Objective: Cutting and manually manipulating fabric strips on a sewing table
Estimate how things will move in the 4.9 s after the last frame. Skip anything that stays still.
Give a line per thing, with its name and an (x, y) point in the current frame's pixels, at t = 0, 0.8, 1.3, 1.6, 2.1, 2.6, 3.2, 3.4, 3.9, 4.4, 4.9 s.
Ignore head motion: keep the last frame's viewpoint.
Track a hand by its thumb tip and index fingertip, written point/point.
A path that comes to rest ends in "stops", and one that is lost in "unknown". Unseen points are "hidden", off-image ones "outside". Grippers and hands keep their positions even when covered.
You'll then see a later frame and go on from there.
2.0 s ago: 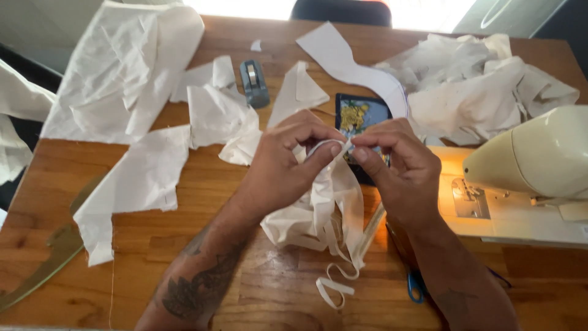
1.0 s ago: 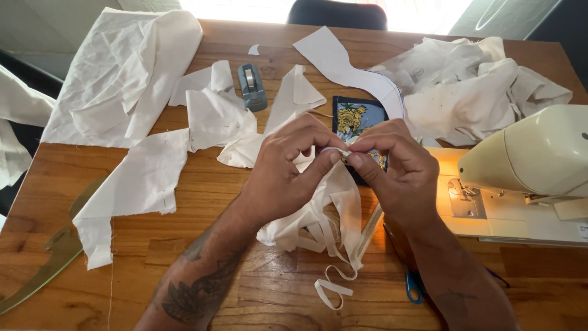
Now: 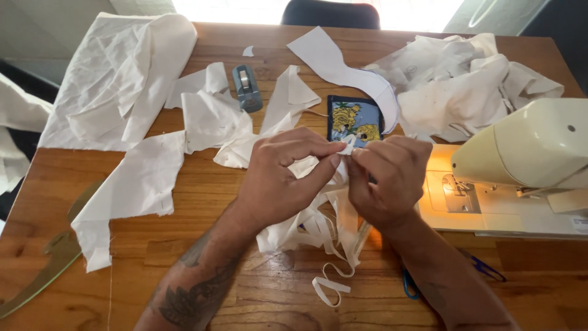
long white sewn fabric strip: (314, 191) (312, 189) (315, 186) (315, 188) (311, 186) (314, 189) (313, 195) (320, 191) (317, 195) (333, 194) (331, 200)
left hand: (341, 155)/(346, 150) (335, 148)/(332, 144) (330, 138)/(329, 144) (332, 139)/(322, 148) (331, 141)/(322, 146) (334, 150)/(327, 146) (335, 157)/(329, 157) (329, 148)/(326, 161) (337, 159)/(334, 149) (342, 169)/(320, 130) (349, 184)/(336, 144)
right hand: (349, 146)/(354, 151) (332, 150)/(336, 134) (331, 152)/(336, 133) (336, 152)/(339, 132) (337, 149)/(336, 131) (340, 148)/(340, 131) (346, 147)/(336, 135) (344, 147)/(333, 137) (328, 158)/(330, 135) (344, 147)/(362, 155) (336, 157)/(356, 157)

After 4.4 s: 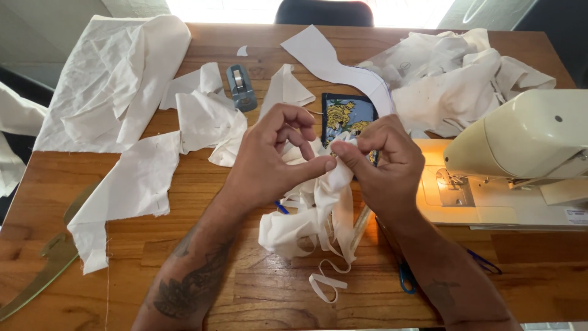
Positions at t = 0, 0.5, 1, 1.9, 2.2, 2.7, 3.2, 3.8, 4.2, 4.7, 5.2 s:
long white sewn fabric strip: (326, 188) (323, 195) (326, 191) (318, 189) (318, 188) (315, 188) (317, 192) (317, 188) (318, 189) (316, 188) (315, 193)
left hand: (334, 163)/(312, 125) (341, 178)/(327, 139) (338, 169)/(326, 140) (336, 159)/(329, 150) (332, 160)/(326, 157) (331, 146)/(330, 136) (326, 153)/(324, 146) (327, 151)/(314, 128) (331, 160)/(316, 113) (327, 149)/(320, 118) (333, 159)/(330, 134)
right hand: (335, 142)/(354, 150) (328, 152)/(348, 151) (334, 145)/(350, 143) (339, 140)/(340, 138) (342, 139)/(343, 143) (354, 130)/(349, 130) (351, 133)/(348, 130) (347, 137)/(347, 132) (334, 150)/(334, 142) (353, 139)/(348, 143) (334, 156)/(340, 159)

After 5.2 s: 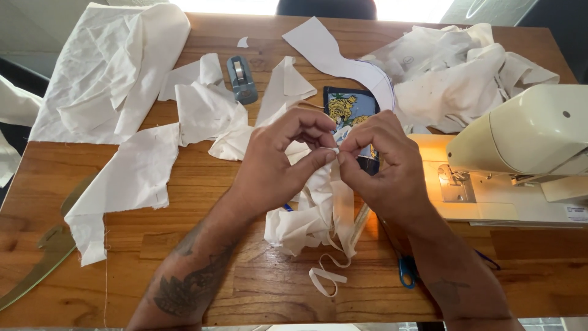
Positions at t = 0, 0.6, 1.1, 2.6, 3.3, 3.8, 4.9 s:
long white sewn fabric strip: (318, 187) (327, 181) (326, 183) (345, 151) (353, 118) (349, 154) (246, 183)
left hand: (337, 152)/(334, 126) (339, 154)/(325, 118) (342, 155)/(332, 123) (334, 159)/(328, 157) (324, 148)/(327, 138) (337, 195)/(330, 185) (231, 267)/(230, 264)
right hand: (338, 150)/(343, 152) (378, 141)/(377, 141) (351, 150)/(352, 152) (400, 101)/(402, 104) (439, 27)/(444, 70) (449, 27)/(460, 60) (240, 282)/(238, 238)

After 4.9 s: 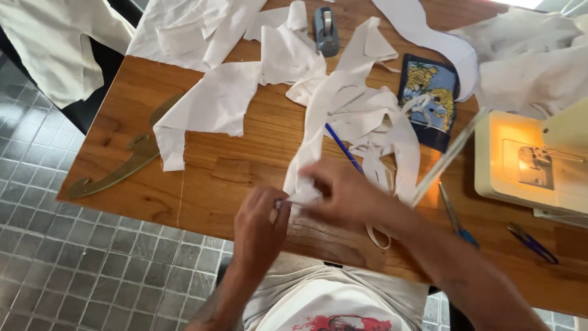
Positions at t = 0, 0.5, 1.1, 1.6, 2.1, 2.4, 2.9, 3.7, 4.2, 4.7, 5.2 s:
long white sewn fabric strip: (314, 124) (306, 132) (309, 134) (272, 133) (280, 142) (275, 141) (286, 139) (297, 143) stops
left hand: (286, 201)/(286, 198) (297, 219)/(292, 224) (304, 129)/(301, 141) (271, 130)/(276, 132) (264, 157)/(267, 161) (276, 134)/(272, 131) (293, 147)/(279, 144) (296, 144)/(287, 146) (279, 140)/(283, 143) (291, 149)/(284, 141) (290, 162)/(287, 153)
right hand: (299, 212)/(297, 176) (323, 202)/(335, 197) (319, 234)/(320, 228) (318, 224)/(311, 207) (290, 96)/(301, 100) (278, 105)/(279, 95) (294, 111)/(297, 100) (293, 142)/(302, 140) (293, 144)/(301, 141) (300, 139)/(303, 136) (303, 135)/(306, 135)

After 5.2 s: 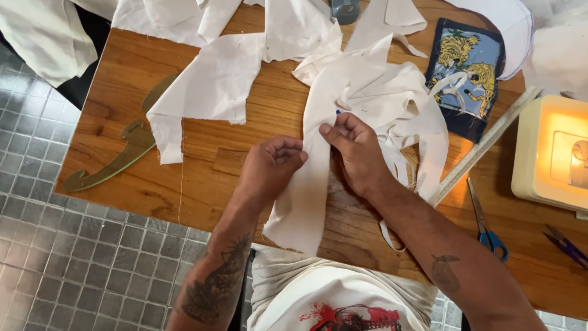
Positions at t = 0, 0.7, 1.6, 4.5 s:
long white sewn fabric strip: (317, 136) (377, 105) (391, 60) outside
left hand: (307, 157)/(304, 145) (307, 208)/(283, 188) (267, 175)/(281, 140) (257, 155)/(245, 116)
right hand: (323, 126)/(327, 125) (441, 48)/(415, 38) outside unknown

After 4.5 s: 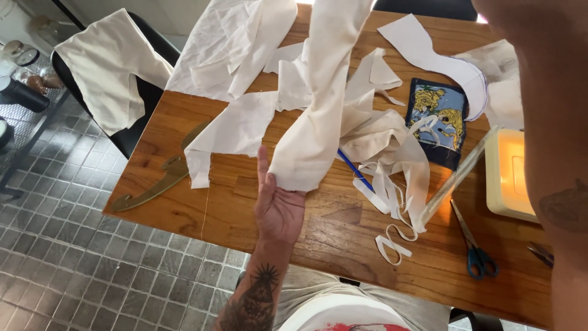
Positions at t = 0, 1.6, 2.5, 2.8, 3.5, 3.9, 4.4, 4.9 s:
long white sewn fabric strip: (328, 60) (331, 72) (370, 91) (383, 96) (383, 94) (380, 92) (390, 87) (404, 81)
left hand: (268, 175)/(260, 148) (318, 94)/(295, 32) (376, 73)/(380, 72) (396, 80)/(388, 71) (385, 76)/(382, 65) (389, 75)/(376, 70) (392, 96)/(389, 72) (388, 114)/(383, 94)

